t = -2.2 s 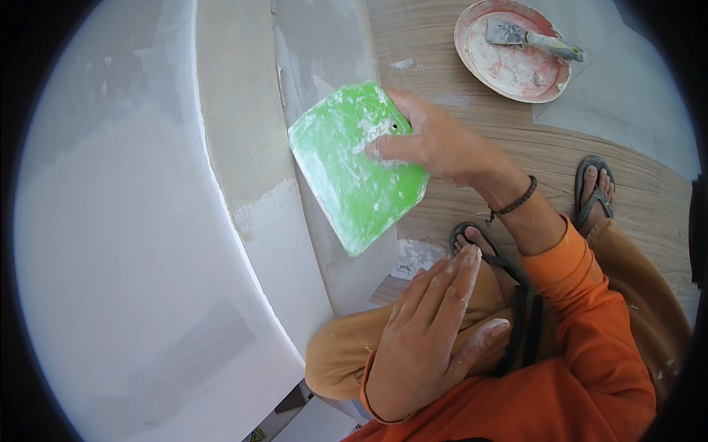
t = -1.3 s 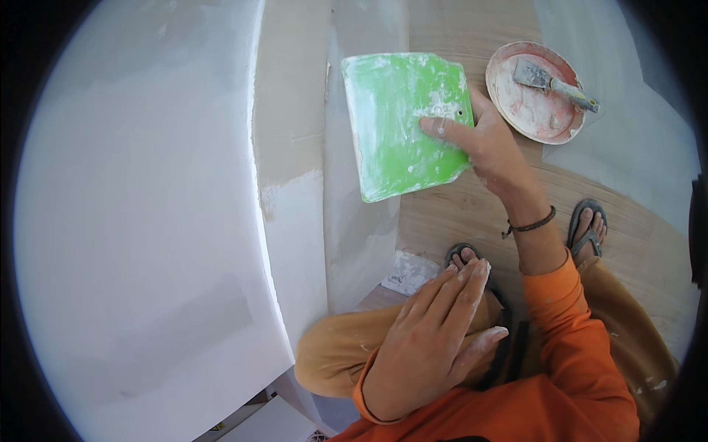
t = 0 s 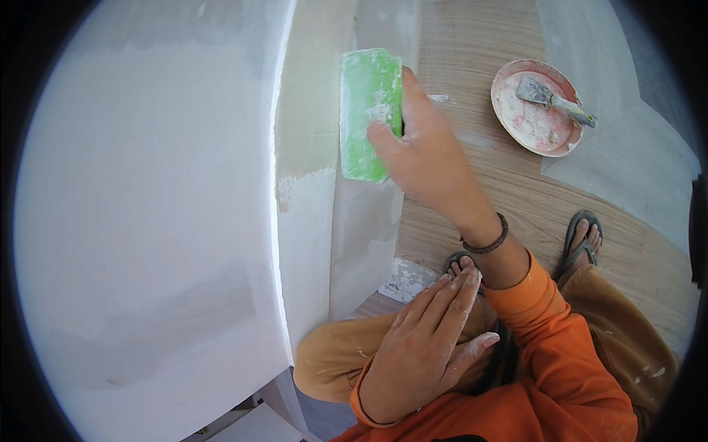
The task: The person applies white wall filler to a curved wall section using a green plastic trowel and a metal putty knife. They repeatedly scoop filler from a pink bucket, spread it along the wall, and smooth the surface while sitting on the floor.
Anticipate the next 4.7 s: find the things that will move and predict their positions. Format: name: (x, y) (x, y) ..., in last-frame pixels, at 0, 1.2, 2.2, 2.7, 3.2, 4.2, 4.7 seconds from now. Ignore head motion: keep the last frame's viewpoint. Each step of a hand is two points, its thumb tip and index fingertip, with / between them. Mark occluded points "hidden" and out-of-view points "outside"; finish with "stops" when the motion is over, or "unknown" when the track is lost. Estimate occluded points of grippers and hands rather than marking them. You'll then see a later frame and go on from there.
green plastic trowel: (370, 114) (367, 107) (418, 127) (393, 121) (375, 117) (376, 111) (327, 126)
left hand: (488, 338)/(470, 270) (482, 339)/(462, 272) (446, 369)/(447, 336) (445, 361)/(443, 310) (449, 355)/(444, 295) (459, 351)/(441, 295) (465, 356)/(448, 299)
right hand: (378, 124)/(389, 80) (374, 123)/(387, 74) (424, 145)/(439, 103) (402, 138)/(398, 99) (384, 127)/(380, 79) (388, 124)/(378, 85) (322, 137)/(317, 93)

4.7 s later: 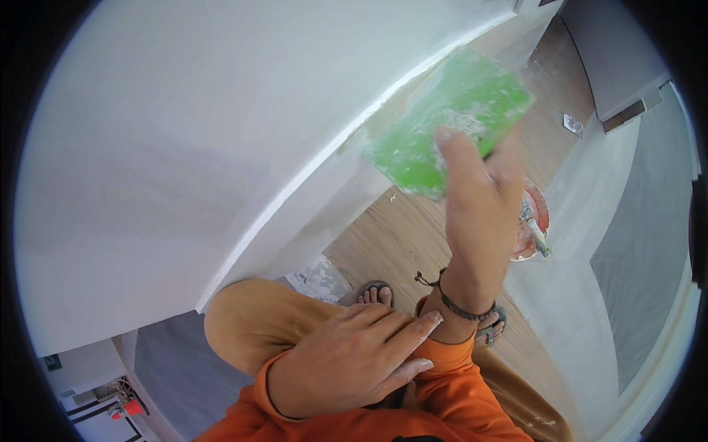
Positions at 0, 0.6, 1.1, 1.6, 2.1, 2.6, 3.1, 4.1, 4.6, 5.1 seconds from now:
green plastic trowel: (449, 124) (490, 170) (357, 146) (513, 162) (419, 131) (431, 146) (432, 135) (415, 121) (432, 129) (435, 149)
right hand: (447, 128)/(459, 96) (463, 205)/(484, 176) (336, 186)/(357, 135) (463, 198)/(487, 173) (431, 165)/(409, 155) (437, 178)/(412, 167) (440, 172)/(417, 160) (431, 153)/(399, 145) (443, 163)/(417, 151) (440, 179)/(417, 171)

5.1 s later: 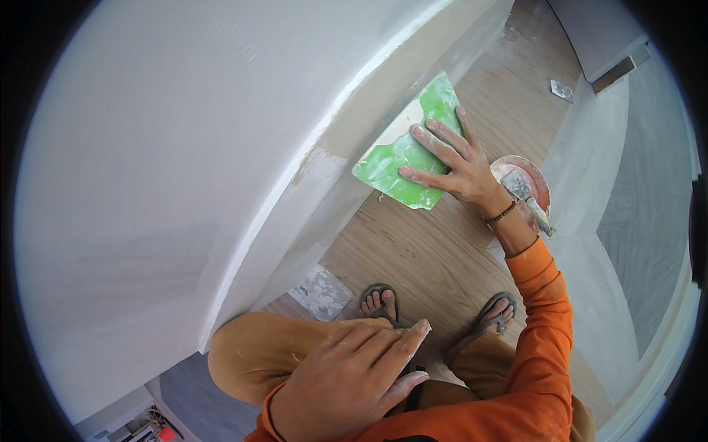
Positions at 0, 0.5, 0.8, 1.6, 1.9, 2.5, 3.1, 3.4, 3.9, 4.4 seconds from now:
green plastic trowel: (413, 145) (396, 151) (400, 126) (392, 139) (404, 151) (400, 152) (401, 146) (436, 152) (443, 141) (402, 154)
right hand: (423, 176)/(395, 174) (409, 179)/(380, 178) (416, 162)/(387, 158) (388, 166)/(367, 161) (397, 176)/(381, 172) (414, 177)/(383, 171) (413, 171)/(384, 165) (424, 176)/(431, 140) (442, 189)/(448, 152) (407, 186)/(386, 182)

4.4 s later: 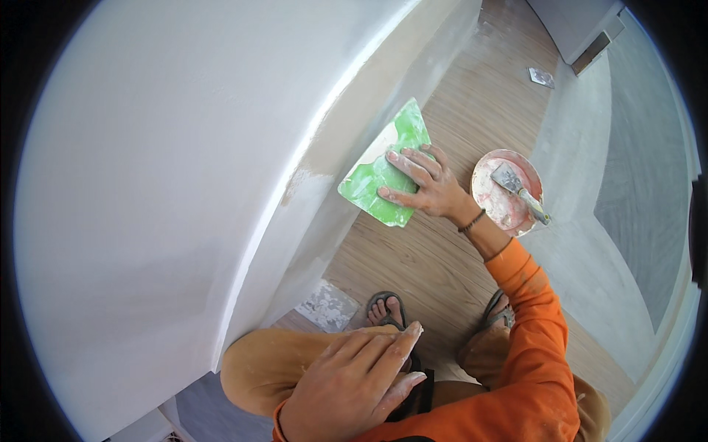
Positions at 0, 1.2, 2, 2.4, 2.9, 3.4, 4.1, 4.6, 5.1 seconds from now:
green plastic trowel: (388, 166) (408, 104) (343, 175) (402, 133) (325, 231) (371, 138) (362, 141) (386, 161) (328, 224)
left hand: (420, 379)/(418, 327) (407, 369)/(415, 322) (404, 370)/(416, 319) (408, 374)/(422, 323) stops
right hand: (398, 196)/(375, 195) (421, 149)/(407, 95) (364, 216)/(344, 172) (398, 182)/(398, 125) (351, 261)/(331, 223) (380, 187)/(373, 125) (370, 190)/(359, 133) (376, 214)/(380, 155) (342, 252)/(324, 218)

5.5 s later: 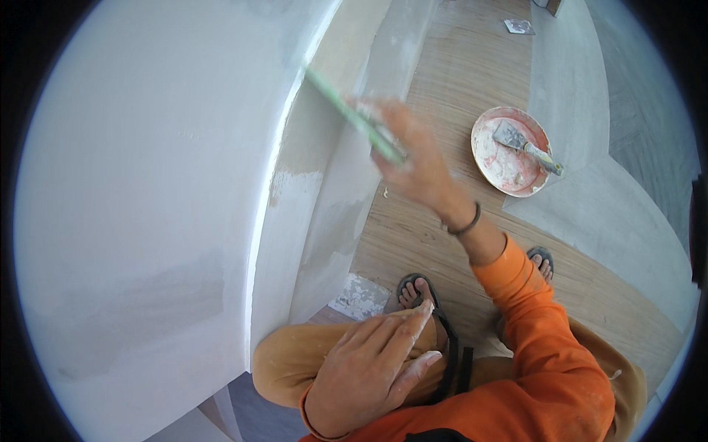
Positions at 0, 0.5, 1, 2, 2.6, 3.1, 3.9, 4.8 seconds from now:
green plastic trowel: (355, 116) (372, 141) (334, 186) (388, 121) (321, 118) (367, 64) (357, 95) (390, 99)
right hand: (372, 154)/(345, 105) (382, 189)/(362, 129) (358, 209)/(326, 171) (403, 158)/(398, 128) (338, 162)/(325, 109) (384, 110)/(360, 62) (372, 134)/(346, 91) (402, 128)/(393, 97)

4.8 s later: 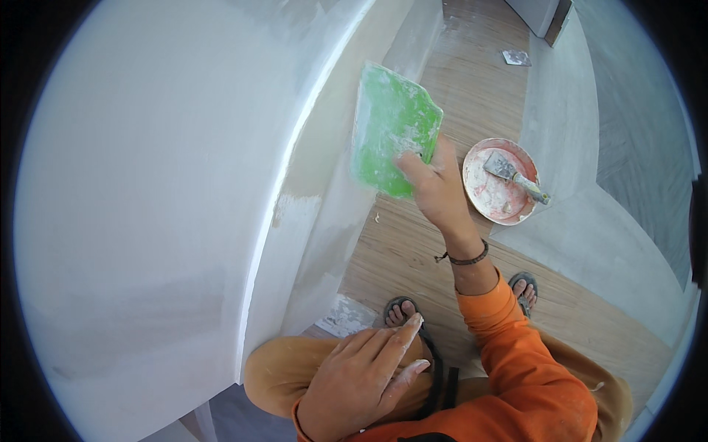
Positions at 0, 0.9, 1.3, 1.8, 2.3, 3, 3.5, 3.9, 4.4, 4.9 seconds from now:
green plastic trowel: (393, 130) (385, 149) (362, 124) (382, 107) (337, 161) (358, 131) (370, 96) (314, 255) (405, 142) (351, 166)
right hand: (402, 158)/(395, 128) (387, 192)/(378, 134) (379, 163)/(357, 115) (391, 145)/(379, 103) (341, 192)/(322, 169) (376, 175)/(352, 117) (388, 146)/(365, 86) (349, 275)/(318, 233) (405, 174)/(409, 146) (346, 188)/(338, 176)

